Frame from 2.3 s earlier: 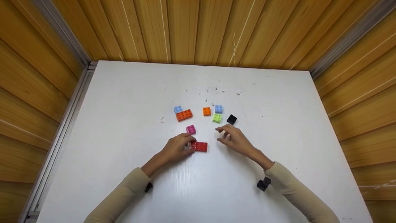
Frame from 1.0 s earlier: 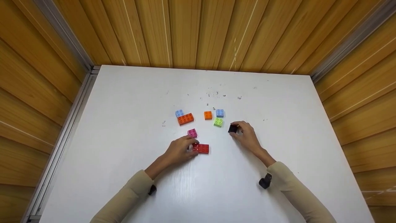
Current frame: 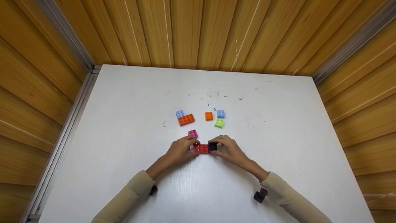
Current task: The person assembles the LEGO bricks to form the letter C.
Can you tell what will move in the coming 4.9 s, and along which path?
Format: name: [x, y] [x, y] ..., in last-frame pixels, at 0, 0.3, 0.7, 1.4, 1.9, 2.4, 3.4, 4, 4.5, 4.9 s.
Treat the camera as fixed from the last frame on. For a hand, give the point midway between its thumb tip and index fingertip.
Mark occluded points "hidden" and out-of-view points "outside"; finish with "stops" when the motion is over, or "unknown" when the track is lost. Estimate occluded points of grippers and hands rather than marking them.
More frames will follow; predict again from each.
pink square LEGO brick: [192, 134] [192, 134] [192, 134] [192, 134] [193, 134] [192, 135] [195, 139] stops
left hand: [203, 151] [203, 151] [203, 151] [202, 147] [195, 137] [195, 138] [199, 142] [201, 144] stops

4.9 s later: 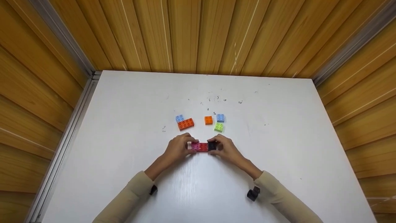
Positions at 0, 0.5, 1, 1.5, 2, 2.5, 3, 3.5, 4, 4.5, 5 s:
light blue square LEGO brick: [179, 118] [179, 118] [179, 118] [180, 119] [173, 123] [169, 129] [170, 130] [183, 136] [194, 143] stops
left hand: [200, 149] [200, 148] [186, 126] [181, 122] [177, 127] [174, 131] [174, 132] [188, 139] [198, 146] stops

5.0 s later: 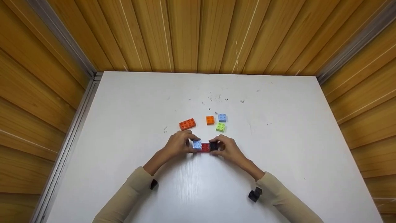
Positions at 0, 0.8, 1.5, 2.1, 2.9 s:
left hand: [202, 148] [203, 150] [211, 123] [215, 122] [213, 125]

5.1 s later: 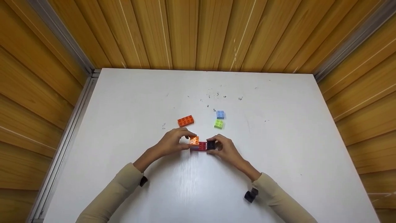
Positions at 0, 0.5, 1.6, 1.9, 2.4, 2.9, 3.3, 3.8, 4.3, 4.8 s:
lime green square LEGO brick: [219, 124] [219, 124] [219, 124] [219, 124] [217, 124] [216, 124] [209, 124] [204, 120] [193, 115] [191, 131]
left hand: [198, 144] [198, 145] [211, 124] [219, 124] [215, 125] [219, 126] [214, 127] [209, 121] [199, 118] [197, 134]

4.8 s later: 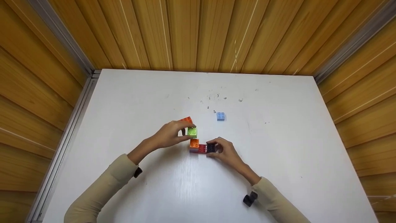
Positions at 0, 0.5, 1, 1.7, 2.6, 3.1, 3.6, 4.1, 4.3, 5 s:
lime green square LEGO brick: [192, 132] [193, 140] [194, 140] stops
left hand: [197, 136] [197, 144] [198, 143] [199, 144] [198, 145] [200, 145] [199, 144] [198, 147] stops
right hand: [210, 151] [210, 151] [210, 151] [211, 151] [211, 152] [210, 151] [210, 150] [210, 148] [215, 144] [200, 121]

